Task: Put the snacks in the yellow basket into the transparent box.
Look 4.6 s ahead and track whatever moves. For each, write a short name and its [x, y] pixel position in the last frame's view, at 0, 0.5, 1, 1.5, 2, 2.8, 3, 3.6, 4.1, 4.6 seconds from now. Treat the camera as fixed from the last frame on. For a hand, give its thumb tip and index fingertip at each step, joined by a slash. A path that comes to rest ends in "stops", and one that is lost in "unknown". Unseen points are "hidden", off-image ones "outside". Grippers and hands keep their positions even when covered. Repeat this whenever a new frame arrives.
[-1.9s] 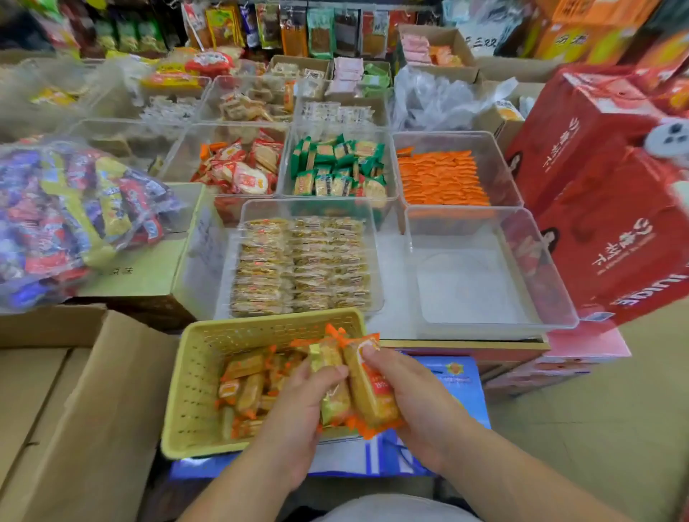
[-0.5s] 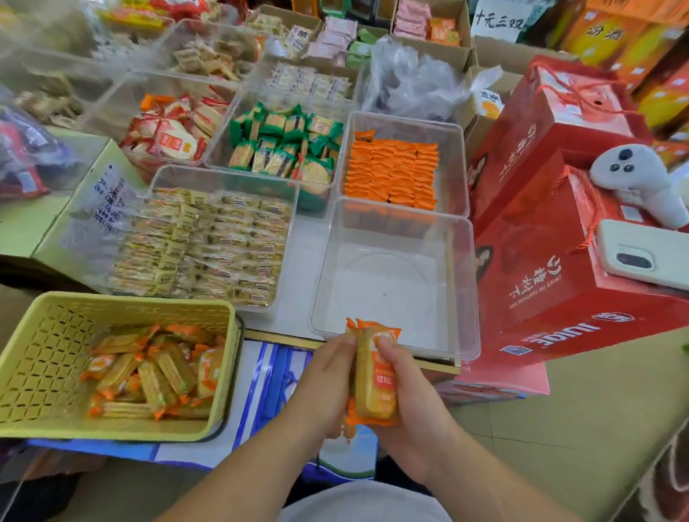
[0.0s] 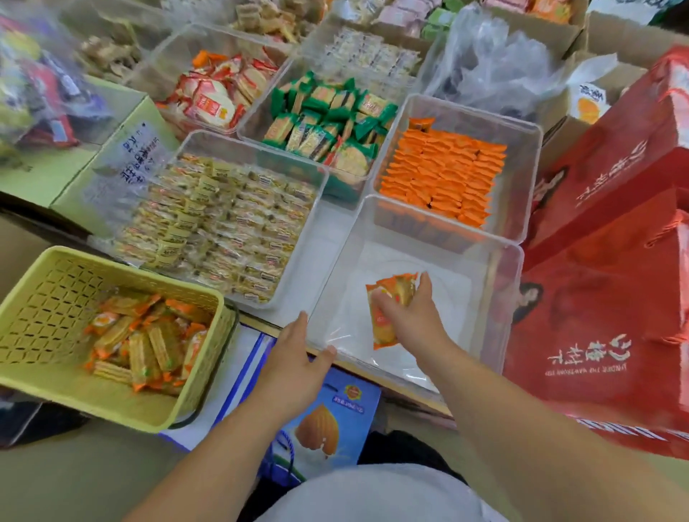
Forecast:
bunch of orange-edged snack packets: [392, 307] [344, 323] stops
bunch of orange-edged snack packets: hidden hidden hidden hidden hidden [161, 349] [161, 347] [144, 351] [147, 376] [293, 361]
left hand: [332, 343]/[303, 307] [334, 351]/[300, 307] [336, 355]/[300, 306] [258, 345]/[256, 310] [157, 351]/[132, 310] [182, 349]/[156, 319] [174, 346]/[157, 323] [156, 336]/[152, 326] [165, 355]/[165, 336] [243, 302]/[281, 305]
right hand: [373, 291]/[422, 271] [329, 336]/[355, 293] [352, 357]/[350, 299] [328, 315]/[335, 288] [155, 408]/[173, 353] [162, 404]/[179, 358] [163, 403]/[180, 357] [153, 400]/[169, 336] [174, 337]/[170, 339] [297, 345]/[281, 342]

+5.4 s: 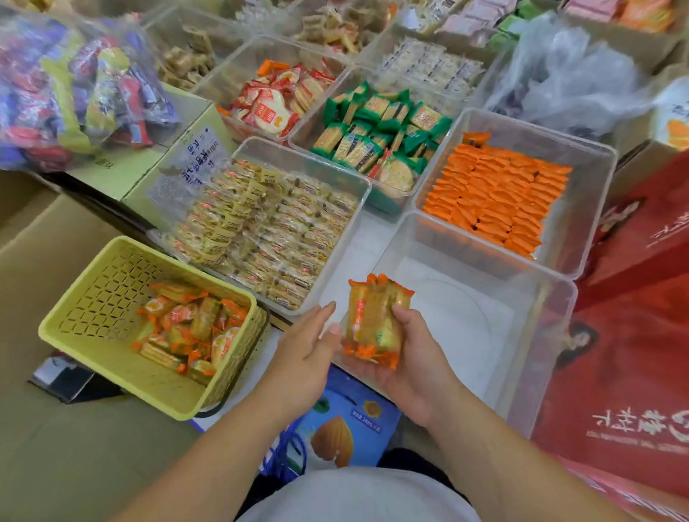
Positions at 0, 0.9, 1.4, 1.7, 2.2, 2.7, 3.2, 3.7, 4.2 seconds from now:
bunch of orange-edged snack packets: [376, 320] [393, 314] stops
bunch of orange-edged snack packets: hidden hidden hidden hidden hidden hidden [170, 307] [174, 332] [163, 335]
left hand: [335, 321]/[336, 299] [337, 347]/[340, 317] [339, 347]/[339, 317] [328, 345]/[322, 308] [187, 313]/[180, 281] [187, 324]/[185, 282] [184, 331]/[198, 300] [184, 356]/[207, 320] [175, 356]/[200, 318]
right hand: [389, 307]/[358, 309] [391, 316]/[404, 285] [393, 315]/[406, 281] [386, 320]/[407, 279] [289, 319]/[307, 289] [192, 383]/[201, 351] [201, 385]/[205, 356] stops

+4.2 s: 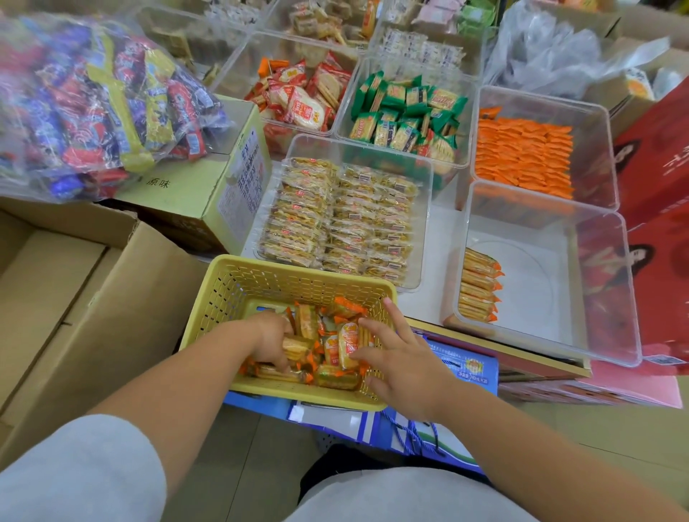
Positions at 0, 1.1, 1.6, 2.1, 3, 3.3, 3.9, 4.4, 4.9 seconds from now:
bunch of orange-edged snack packets: [293, 347] [510, 311] [511, 282] [503, 248] [471, 246] [476, 244] [484, 241] stops
left hand: [295, 368]/[291, 328] [518, 295]/[498, 281] [503, 273]/[484, 275] [483, 281]/[453, 263] [447, 307]/[448, 280] [471, 295]/[448, 266] [293, 308]/[266, 305] [317, 329]/[282, 320] [305, 336]/[288, 321]
right hand: [364, 377]/[350, 354] [501, 304]/[490, 293] [500, 287]/[493, 272] [493, 251]/[496, 239] [471, 248]/[476, 225] [475, 251]/[479, 227] [391, 313]/[392, 282] [378, 349]/[357, 323] [376, 346]/[357, 323]

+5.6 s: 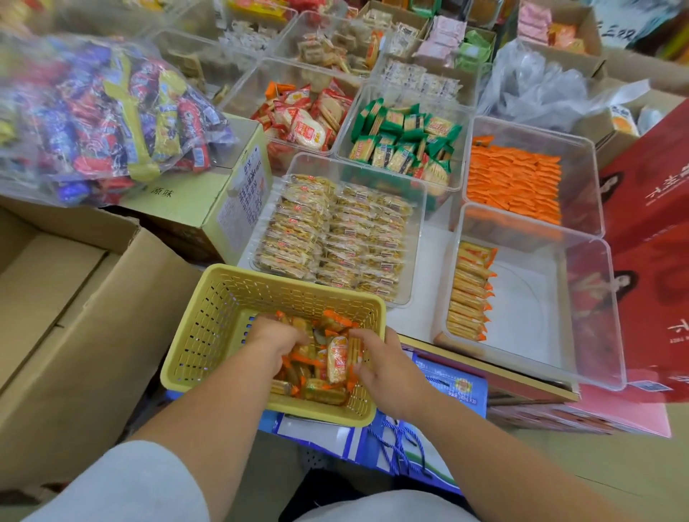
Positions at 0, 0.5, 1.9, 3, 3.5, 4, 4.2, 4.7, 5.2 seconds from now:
orange-edged snack packet: [300, 332] [378, 314] [533, 270] [484, 252] [473, 245] [480, 246] stops
orange-edged snack packet: [282, 326] [359, 316] [495, 270] [495, 260] [493, 267] [490, 275] [492, 271] [525, 297] [501, 354]
left hand: [311, 341]/[283, 324] [395, 329]/[372, 299] [501, 277]/[480, 268] [494, 267]/[481, 268] [495, 273]/[492, 273] [499, 283]/[498, 283] [501, 280]/[503, 280] [532, 292]/[490, 269] [496, 344]/[441, 287]
right hand: [355, 360]/[348, 326] [391, 329]/[379, 326] [534, 279]/[538, 270] [500, 249]/[498, 255] [491, 246]/[485, 245] [488, 254]/[482, 256] [507, 265]/[500, 268] [516, 306]/[514, 298] [511, 351]/[499, 350]

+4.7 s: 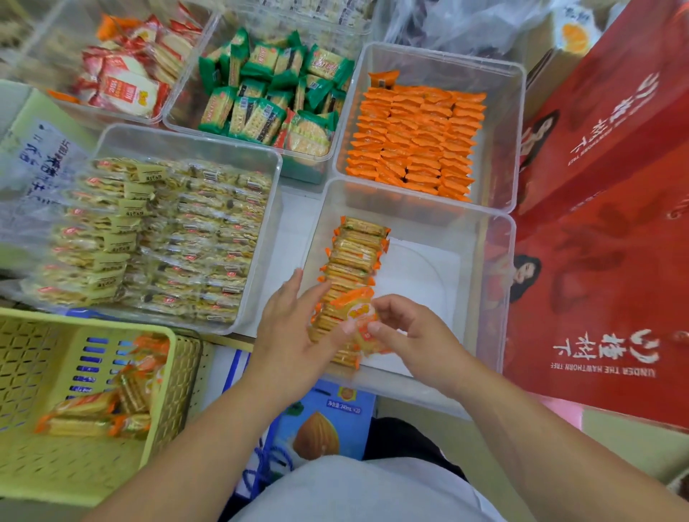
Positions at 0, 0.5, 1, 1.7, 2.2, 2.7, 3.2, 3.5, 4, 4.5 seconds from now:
orange-edged snack packet: [362, 321] [376, 365] [388, 367] stops
bunch of orange-edged snack packets: hidden hidden [65, 435] [85, 416] [53, 419] [1, 438] [24, 434] [45, 435] [5, 439] outside
left hand: [355, 323]/[336, 277] [341, 373]/[281, 302] [256, 385]/[246, 352] [98, 440]/[92, 400] [76, 444]/[79, 411] outside/[9, 420] [11, 461]/[26, 399] [24, 446]/[36, 403] [24, 445]/[37, 404] [8, 374]/[55, 362]
right hand: [367, 325]/[361, 316] [387, 364]/[383, 358] [364, 350]/[373, 335] [138, 437]/[140, 390] [138, 411]/[148, 362] [122, 420]/[148, 379] [164, 422]/[160, 385] [167, 430]/[182, 397] [115, 447]/[78, 370] [71, 446]/[81, 375]

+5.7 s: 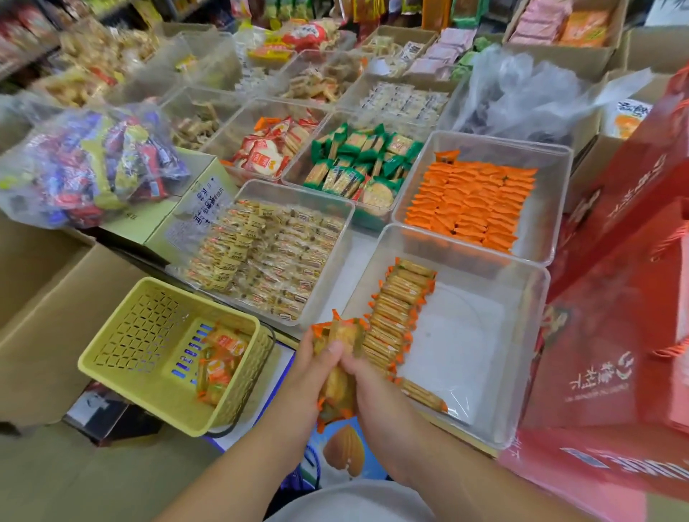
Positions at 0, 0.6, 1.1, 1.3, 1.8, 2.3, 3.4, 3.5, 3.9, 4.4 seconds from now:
bunch of orange-edged snack packets: [338, 366] [353, 353] [429, 335] [425, 347] [425, 356] [423, 356] stops
left hand: [350, 347]/[343, 328] [343, 317]/[369, 326] [366, 368]/[330, 325] [364, 373]/[328, 326] [360, 379]/[328, 326] [358, 375]/[330, 327] [361, 369]/[330, 325] [361, 369]/[331, 325] [342, 366]/[324, 323] [211, 336]/[208, 324]
right hand: [330, 348]/[316, 336] [335, 347]/[338, 317] [416, 363]/[449, 306] [420, 380]/[440, 318] [411, 359]/[444, 326] [419, 376]/[453, 335] [425, 367]/[442, 335] [428, 370]/[447, 334] [412, 360]/[442, 328] [269, 347]/[288, 318]

